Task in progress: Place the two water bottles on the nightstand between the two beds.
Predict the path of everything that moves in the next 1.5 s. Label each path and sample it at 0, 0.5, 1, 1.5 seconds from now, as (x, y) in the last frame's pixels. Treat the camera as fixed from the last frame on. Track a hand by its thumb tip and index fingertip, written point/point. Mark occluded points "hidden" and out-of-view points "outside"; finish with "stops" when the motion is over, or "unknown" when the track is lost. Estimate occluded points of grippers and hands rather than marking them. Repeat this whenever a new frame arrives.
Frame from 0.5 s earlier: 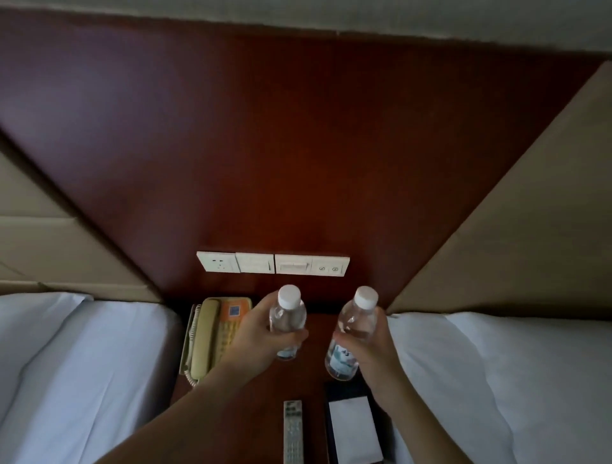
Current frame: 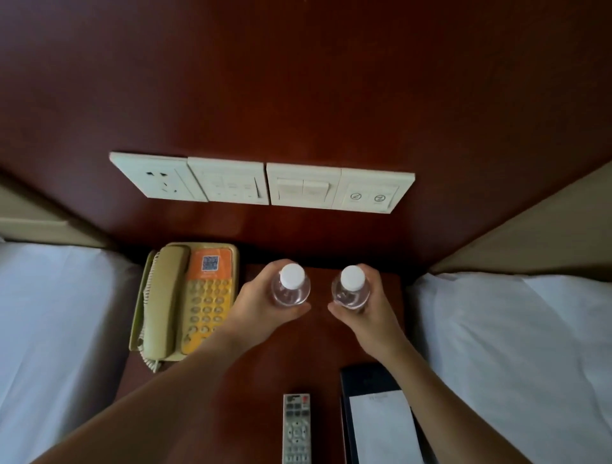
clear water bottle with white cap: (291, 287) (297, 284) (302, 265) (303, 266)
clear water bottle with white cap: (351, 289) (345, 286) (340, 270) (342, 268)
left hand: (307, 309)/(295, 267) (306, 311)/(300, 274) (310, 296)/(304, 262) (312, 296)/(306, 260)
right hand: (331, 309)/(347, 271) (325, 308)/(338, 272) (318, 300)/(325, 264) (319, 297)/(329, 261)

